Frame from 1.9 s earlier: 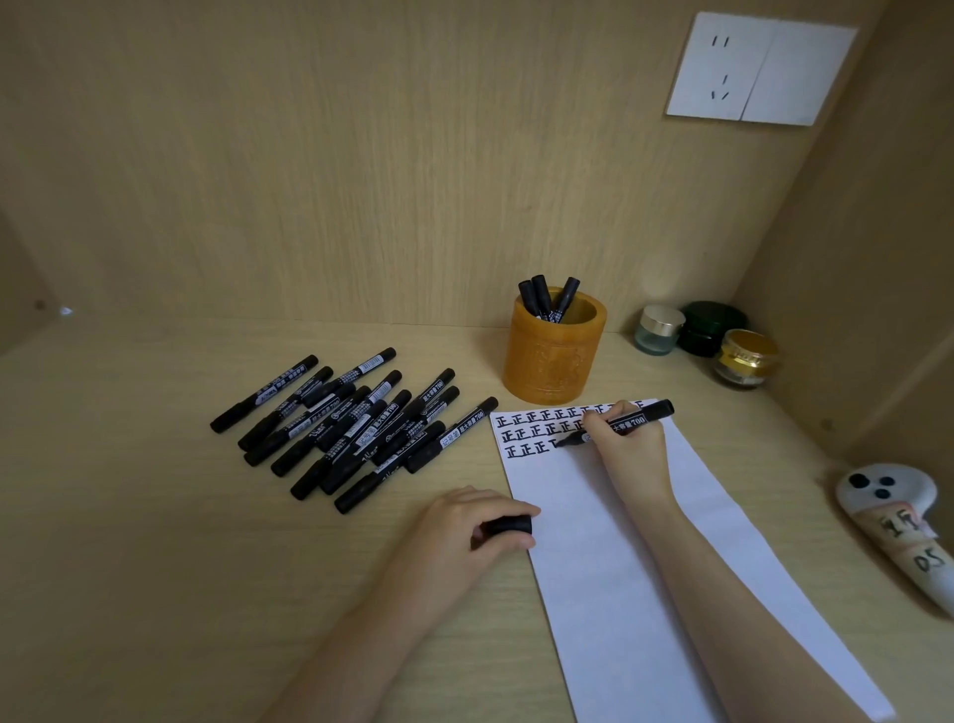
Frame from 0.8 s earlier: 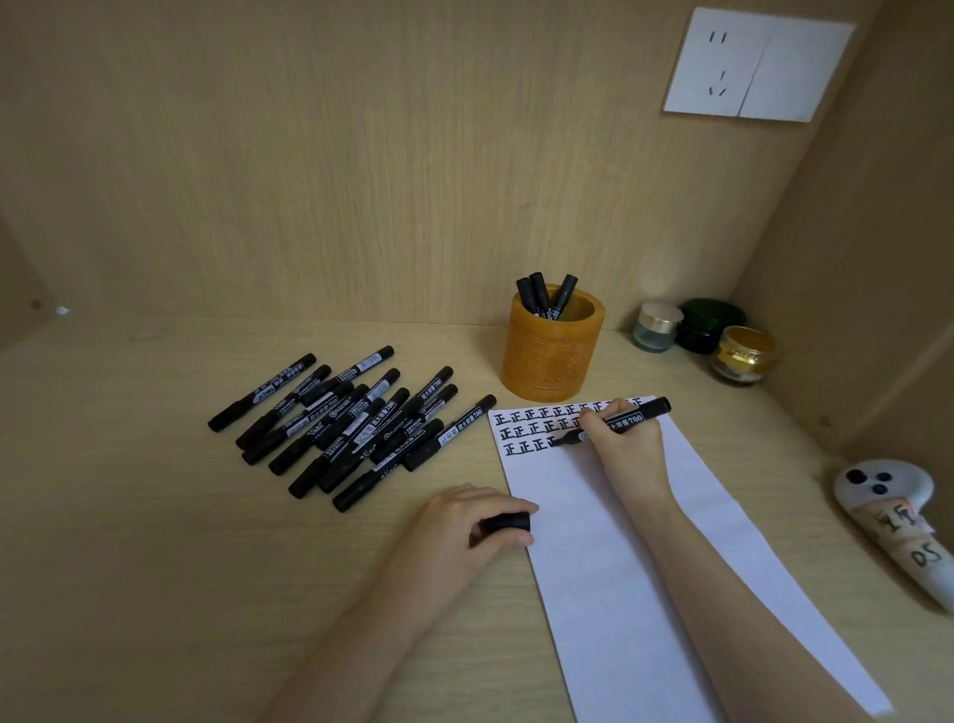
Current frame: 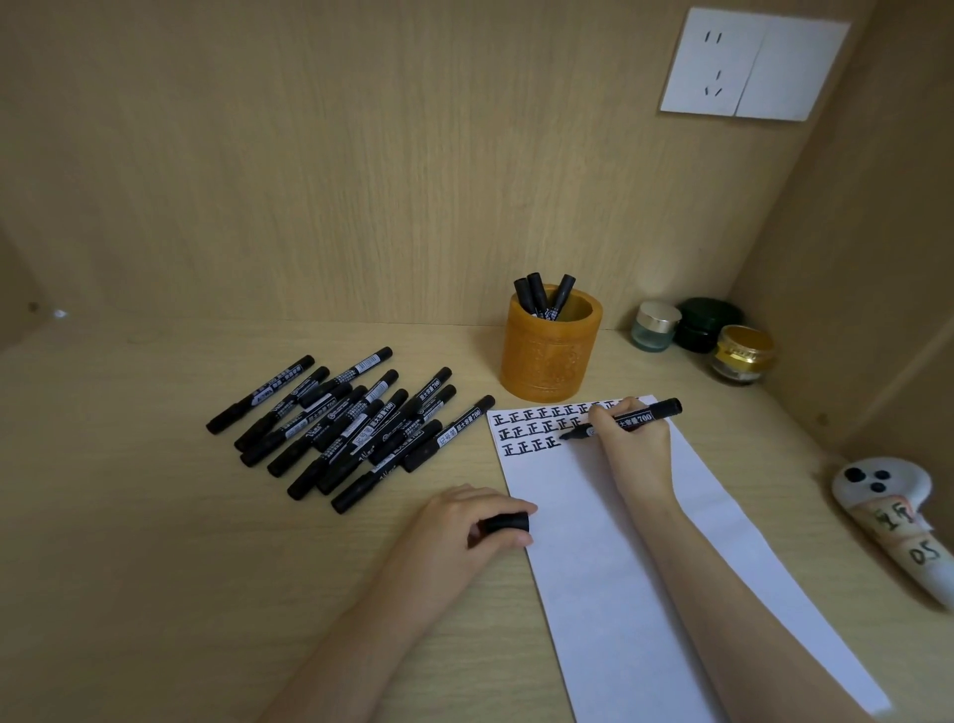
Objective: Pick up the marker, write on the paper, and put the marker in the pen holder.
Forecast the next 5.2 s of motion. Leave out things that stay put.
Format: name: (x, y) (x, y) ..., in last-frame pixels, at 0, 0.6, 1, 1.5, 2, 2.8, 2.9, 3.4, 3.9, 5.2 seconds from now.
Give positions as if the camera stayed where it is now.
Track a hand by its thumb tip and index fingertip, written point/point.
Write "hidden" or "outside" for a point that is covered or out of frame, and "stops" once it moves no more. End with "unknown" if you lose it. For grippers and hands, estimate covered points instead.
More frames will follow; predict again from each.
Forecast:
black marker: (622, 420) (577, 435) (537, 451) (525, 457) (510, 472) (593, 263) (599, 249) (579, 289) (569, 294) (541, 298)
black marker: (449, 432) (449, 432) (449, 432) (449, 432) (449, 432) (449, 432) (449, 432) (449, 432) (456, 430) (499, 424)
left hand: (535, 532)/(548, 503) (506, 492)/(487, 472) (514, 498)/(494, 481) (506, 492)/(479, 488) (495, 473)/(487, 462) (485, 473)/(492, 470) (484, 473)/(493, 469) (482, 473)/(491, 467) (460, 459)/(467, 419) (458, 452)/(477, 427)
right hand: (591, 407)/(600, 422) (545, 417)/(567, 451) (511, 438)/(533, 481) (496, 444)/(508, 484) (502, 477)/(504, 451) (594, 250)/(600, 246) (599, 240)/(606, 236) (576, 294)/(588, 295) (564, 303)/(580, 322) (496, 399)/(508, 435)

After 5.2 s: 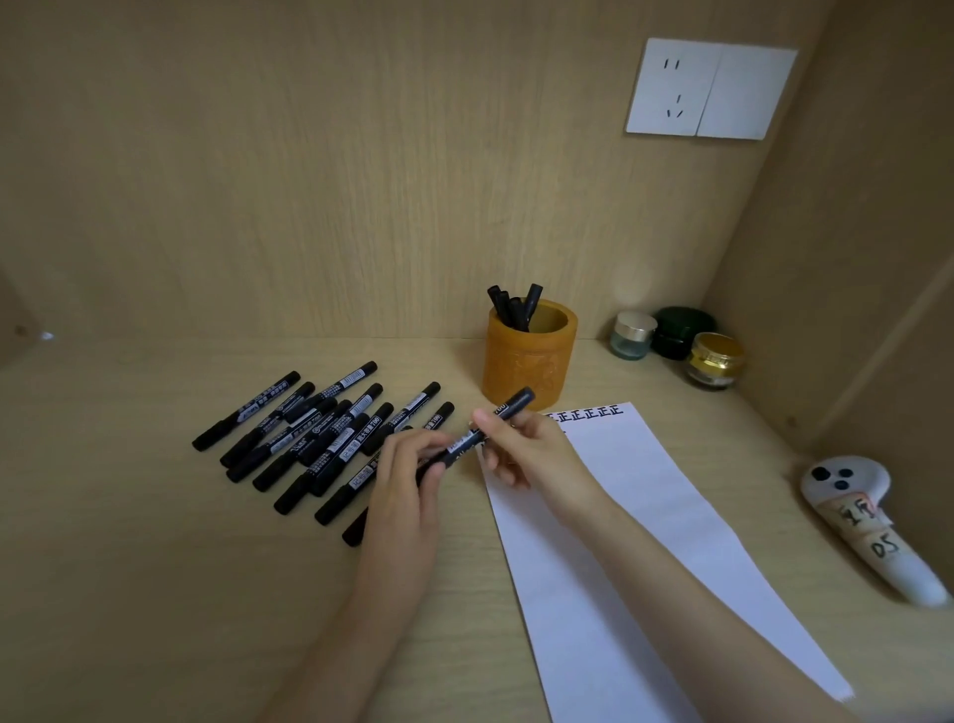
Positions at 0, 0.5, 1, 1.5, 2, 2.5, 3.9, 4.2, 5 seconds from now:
black marker: (475, 434) (481, 444) (563, 411) (593, 417) (597, 424) (595, 423) (596, 425) (598, 425) (605, 425)
left hand: (438, 462)/(455, 437) (466, 473)/(472, 480) (468, 481)/(483, 464) (514, 534)/(524, 505) stops
right hand: (474, 409)/(486, 444) (467, 434)/(475, 463) (547, 394)/(555, 411) (565, 401)/(567, 424) (570, 409)/(578, 427) (570, 409)/(573, 427) (569, 414)/(571, 430) (571, 421)/(575, 433) (579, 417)/(587, 430)

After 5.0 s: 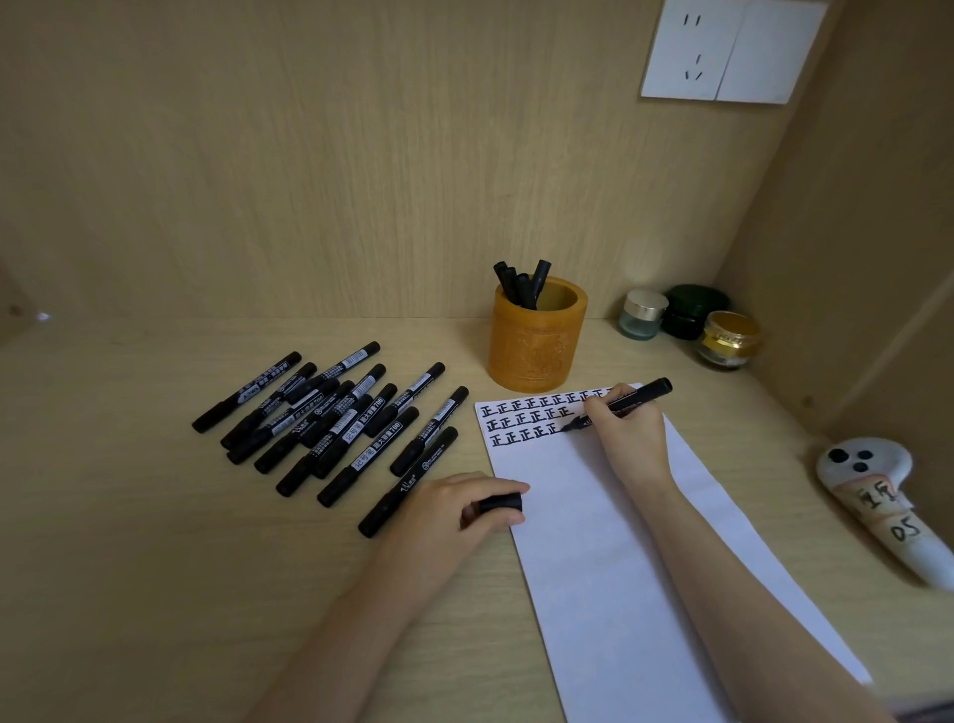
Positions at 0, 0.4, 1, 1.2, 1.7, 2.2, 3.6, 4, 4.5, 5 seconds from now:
black marker: (616, 405) (617, 395) (557, 432) (528, 442) (518, 440) (502, 449) (525, 278) (522, 275) (561, 281) (568, 282)
black marker: (407, 482) (407, 482) (407, 482) (407, 482) (407, 482) (407, 482) (460, 452) (464, 455) (459, 447) (481, 449)
left hand: (523, 515)/(536, 487) (516, 504)/(529, 470) (507, 481)/(486, 465) (503, 482)/(482, 471) (493, 469)/(472, 464) (489, 462)/(478, 453) (465, 462)/(465, 440) (468, 467)/(468, 445) (465, 459)/(460, 436) (481, 462)/(463, 436)
right hand: (588, 398)/(596, 411) (584, 380)/(590, 388) (524, 420)/(547, 447) (504, 430)/(523, 474) (491, 431)/(503, 460) (512, 450)/(511, 427) (525, 286)/(534, 275) (524, 263)/(508, 239) (573, 272)/(569, 247) (485, 415)/(484, 427)

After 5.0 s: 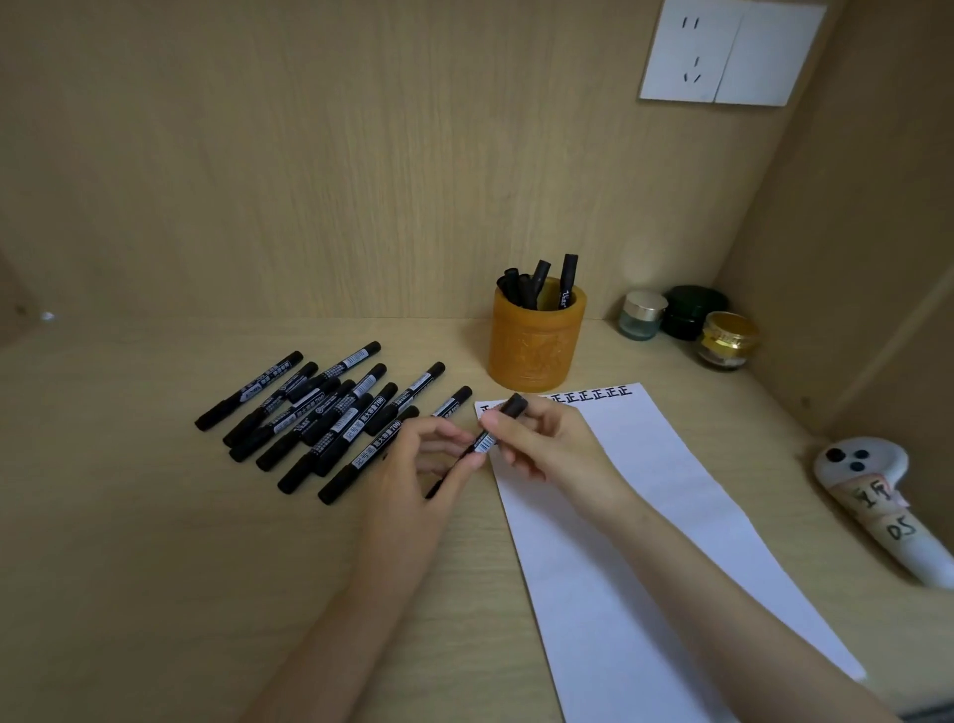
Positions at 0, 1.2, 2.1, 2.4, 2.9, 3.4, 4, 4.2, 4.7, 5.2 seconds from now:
black marker: (479, 446) (507, 445) (622, 397) stops
left hand: (480, 460)/(462, 434) (499, 465)/(508, 465) (516, 514)/(525, 490) stops
right hand: (484, 414)/(483, 426) (498, 421)/(504, 449) (585, 383)/(593, 404) (582, 385)/(591, 405) (583, 386)/(588, 402) (583, 389)/(586, 404) (587, 388)/(590, 401) (587, 388)/(589, 400) stops

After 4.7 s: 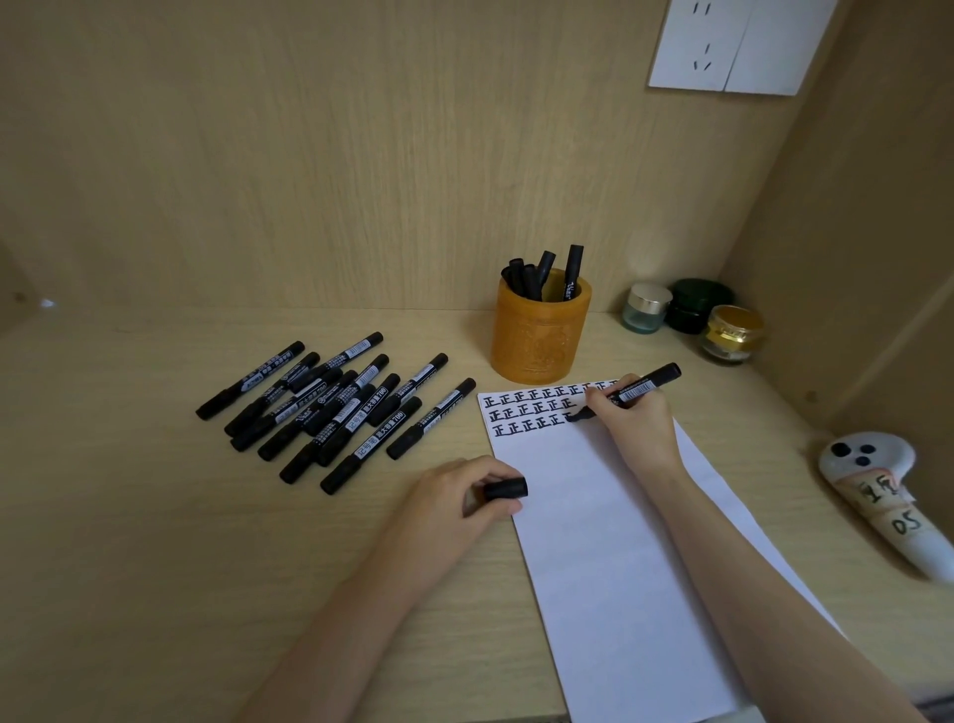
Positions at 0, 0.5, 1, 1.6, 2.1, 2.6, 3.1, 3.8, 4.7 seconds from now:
black marker: (625, 392) (623, 392) (634, 390) (588, 407) (544, 437) (537, 437) (515, 421) (590, 279) (557, 274)
left hand: (522, 502)/(529, 478) (522, 501)/(530, 477) (520, 503)/(528, 479) (509, 479)/(512, 456) (509, 479)/(516, 455) (502, 475)/(519, 447) (489, 449)/(501, 442) (479, 446)/(492, 443) (424, 450)/(434, 417)
right hand: (591, 386)/(594, 398) (587, 387)/(593, 400) (598, 379)/(601, 392) (557, 382)/(581, 410) (519, 412)/(549, 446) (513, 413)/(538, 440) (534, 405)/(553, 420) (584, 271)/(595, 261) (560, 280)/(567, 293)

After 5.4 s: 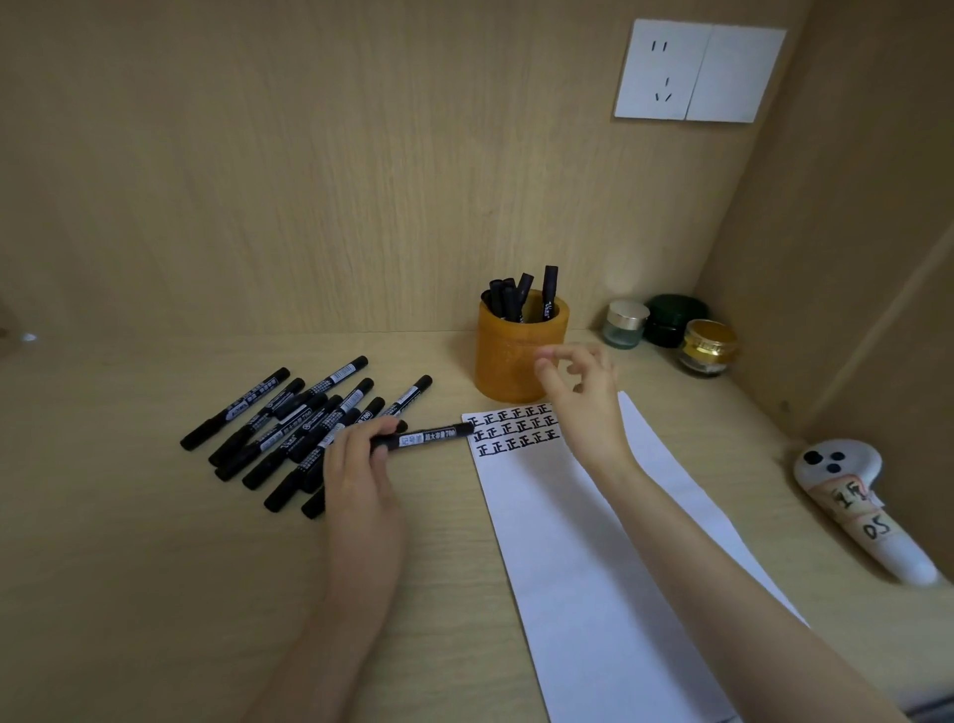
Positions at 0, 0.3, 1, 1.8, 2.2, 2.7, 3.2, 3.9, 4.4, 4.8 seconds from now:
black marker: (422, 437) (428, 415) (480, 442) (523, 436) (617, 398) (617, 405) stops
left hand: (379, 446)/(397, 419) (379, 435)/(390, 405) (464, 465)/(471, 477) (478, 480)/(481, 453) (491, 506)/(497, 472) (504, 522)/(519, 493) stops
right hand: (537, 359)/(530, 354) (493, 400)/(491, 415) (477, 421)/(480, 431) (501, 425)/(512, 429) (583, 384)/(585, 410) (588, 394)/(592, 421) (582, 397)/(586, 419) stops

